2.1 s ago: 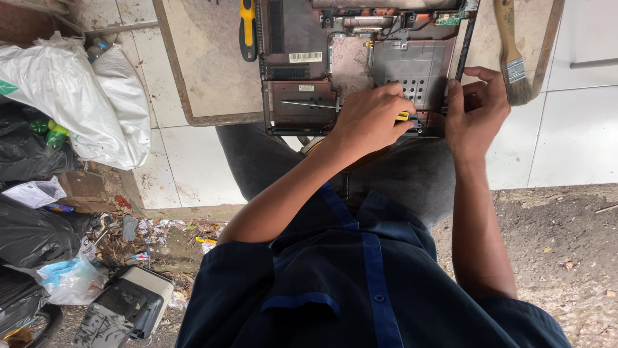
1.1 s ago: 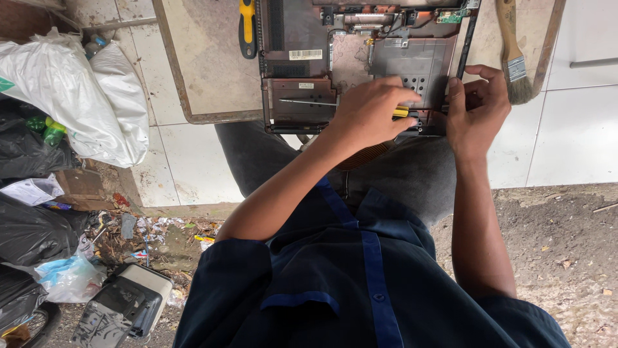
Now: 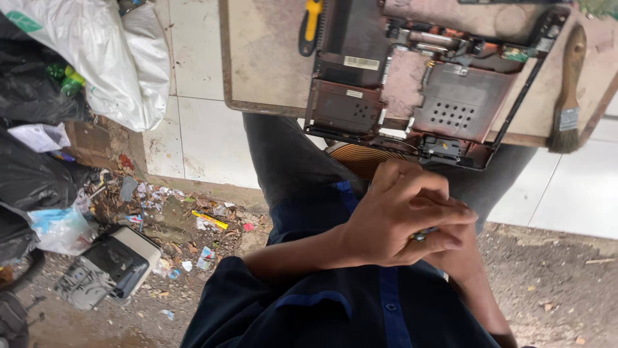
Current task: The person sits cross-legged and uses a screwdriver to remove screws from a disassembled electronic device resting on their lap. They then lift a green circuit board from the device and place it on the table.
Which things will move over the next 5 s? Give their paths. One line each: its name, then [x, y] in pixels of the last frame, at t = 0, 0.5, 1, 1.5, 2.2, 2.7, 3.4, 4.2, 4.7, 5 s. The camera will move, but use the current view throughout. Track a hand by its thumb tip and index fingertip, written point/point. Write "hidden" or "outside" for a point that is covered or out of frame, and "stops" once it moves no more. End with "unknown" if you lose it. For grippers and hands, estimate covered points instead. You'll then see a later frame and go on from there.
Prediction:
long thin screwdriver with yellow handle: [421, 235] [476, 207] [495, 194] [498, 189] [497, 212] [499, 222] [495, 220] [515, 216] [556, 219] [554, 214]
left hand: [457, 246]/[470, 215] [391, 188]/[398, 177] outside outside [401, 112]/[404, 124] [409, 117]/[412, 129] [411, 117]/[410, 129] [428, 116]/[470, 124] [452, 134]/[489, 133] [453, 135]/[491, 132]
right hand: [401, 226]/[405, 209] [467, 211]/[472, 204] [506, 209]/[504, 205] [502, 207]/[501, 200] [536, 236]/[494, 222] [545, 247]/[498, 233] [520, 231]/[492, 233] [537, 223]/[525, 224] [591, 221]/[586, 236] [592, 212]/[594, 236]

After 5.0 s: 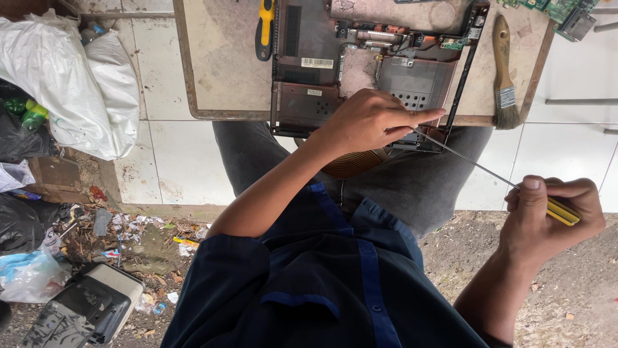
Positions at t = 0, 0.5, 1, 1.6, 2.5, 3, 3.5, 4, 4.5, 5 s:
long thin screwdriver with yellow handle: [507, 182] [506, 180] [516, 181] [504, 177] [483, 177] [493, 161] [483, 162] [485, 162] [495, 152] [495, 154]
left hand: [411, 123]/[441, 114] [410, 123]/[440, 112] [410, 136]/[426, 101] [407, 136]/[424, 104] [407, 136]/[421, 106] [407, 135]/[420, 108] [408, 137]/[420, 108] [406, 136]/[418, 109] [412, 134]/[415, 112] [411, 130]/[416, 115]
right hand: [536, 174]/[543, 197] [535, 171]/[539, 194] [535, 168]/[548, 189] [516, 160]/[531, 179] [506, 171]/[499, 175] [518, 172]/[524, 163] [503, 172]/[508, 160] [504, 175]/[509, 159] [511, 155]/[522, 150] [504, 168]/[522, 153]

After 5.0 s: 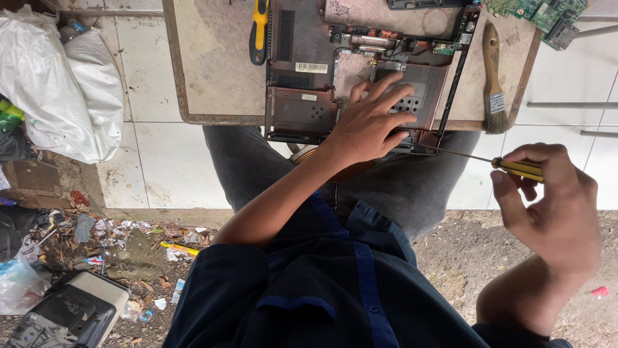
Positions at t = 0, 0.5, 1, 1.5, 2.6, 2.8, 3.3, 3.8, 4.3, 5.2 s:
left hand: [405, 135]/[410, 120] [410, 130]/[423, 110] stops
right hand: [498, 174]/[515, 159] [511, 148]/[526, 142] [509, 174]/[514, 160] [494, 166]/[504, 160] [497, 182]/[513, 167] [500, 162]/[519, 166] [496, 176]/[518, 173] [503, 152]/[526, 175] [495, 165]/[504, 161] [500, 165]/[502, 156]

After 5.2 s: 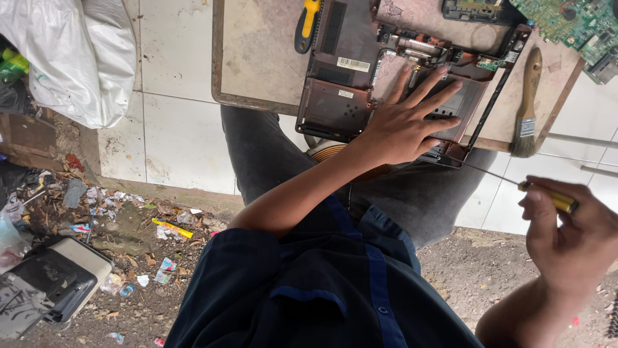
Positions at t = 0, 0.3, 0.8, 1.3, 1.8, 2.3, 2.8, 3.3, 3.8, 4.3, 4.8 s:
long thin screwdriver with yellow handle: [515, 183] [521, 182] [512, 188] [558, 192] [525, 184] [525, 193] [519, 197] [520, 192] [531, 198] [508, 208] [493, 204]
left hand: [437, 140]/[460, 120] [440, 142]/[460, 121] [438, 143]/[461, 122] [447, 141]/[465, 110] [284, 7]/outside outside outside [381, 66]/[382, 47] [412, 122]/[412, 98] [407, 111]/[405, 93] [407, 112]/[404, 95]
right hand: [537, 187]/[538, 179] [544, 180]/[560, 163] [519, 193]/[524, 174] [598, 213]/outside [554, 202]/[569, 185] [547, 203]/[559, 189] [547, 200]/[548, 188] [557, 195]/[562, 183] [560, 221]/[556, 208] [535, 235]/[529, 216] [513, 233]/[517, 217]

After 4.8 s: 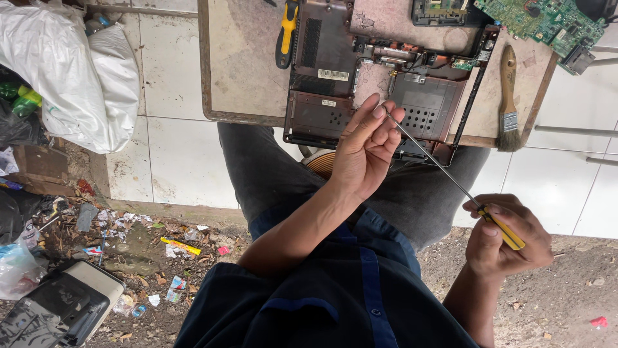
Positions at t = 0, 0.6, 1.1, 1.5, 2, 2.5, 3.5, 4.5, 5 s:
long thin screwdriver with yellow handle: [469, 197] [459, 188] [462, 184] [511, 192] [507, 197] [482, 194] [471, 189] stops
left hand: [381, 115]/[377, 100] [385, 110]/[383, 86] [396, 110]/[391, 78] [401, 138]/[405, 120] [394, 141]/[391, 137] [384, 133]/[384, 140] stops
right hand: [490, 224]/[493, 208] [475, 214]/[477, 199] [480, 213]/[481, 198] [540, 214]/[535, 200] [534, 207]/[527, 198] [503, 196]/[498, 193] [487, 187]/[483, 187] stops

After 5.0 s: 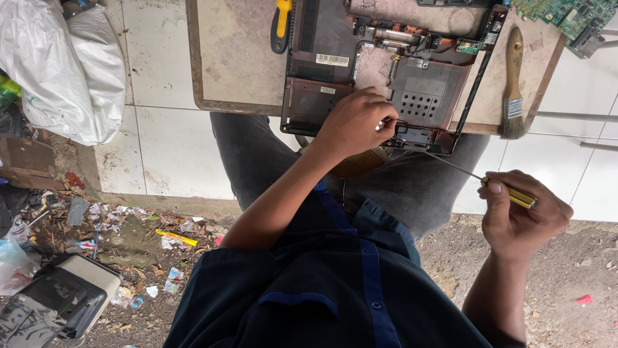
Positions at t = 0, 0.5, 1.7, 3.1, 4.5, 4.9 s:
long thin screwdriver with yellow handle: [478, 178] [474, 169] [459, 157] [441, 164] [450, 153] [459, 164]
left hand: [386, 121]/[385, 128] [390, 119]/[387, 128] [390, 150]/[406, 124] [392, 149]/[406, 125] [390, 143]/[403, 125] [389, 144]/[402, 129]
right hand: [497, 175]/[492, 174] [487, 171]/[504, 170] [471, 163]/[492, 153] [474, 188]/[476, 157] [471, 153]/[469, 151] [505, 177]/[462, 171]

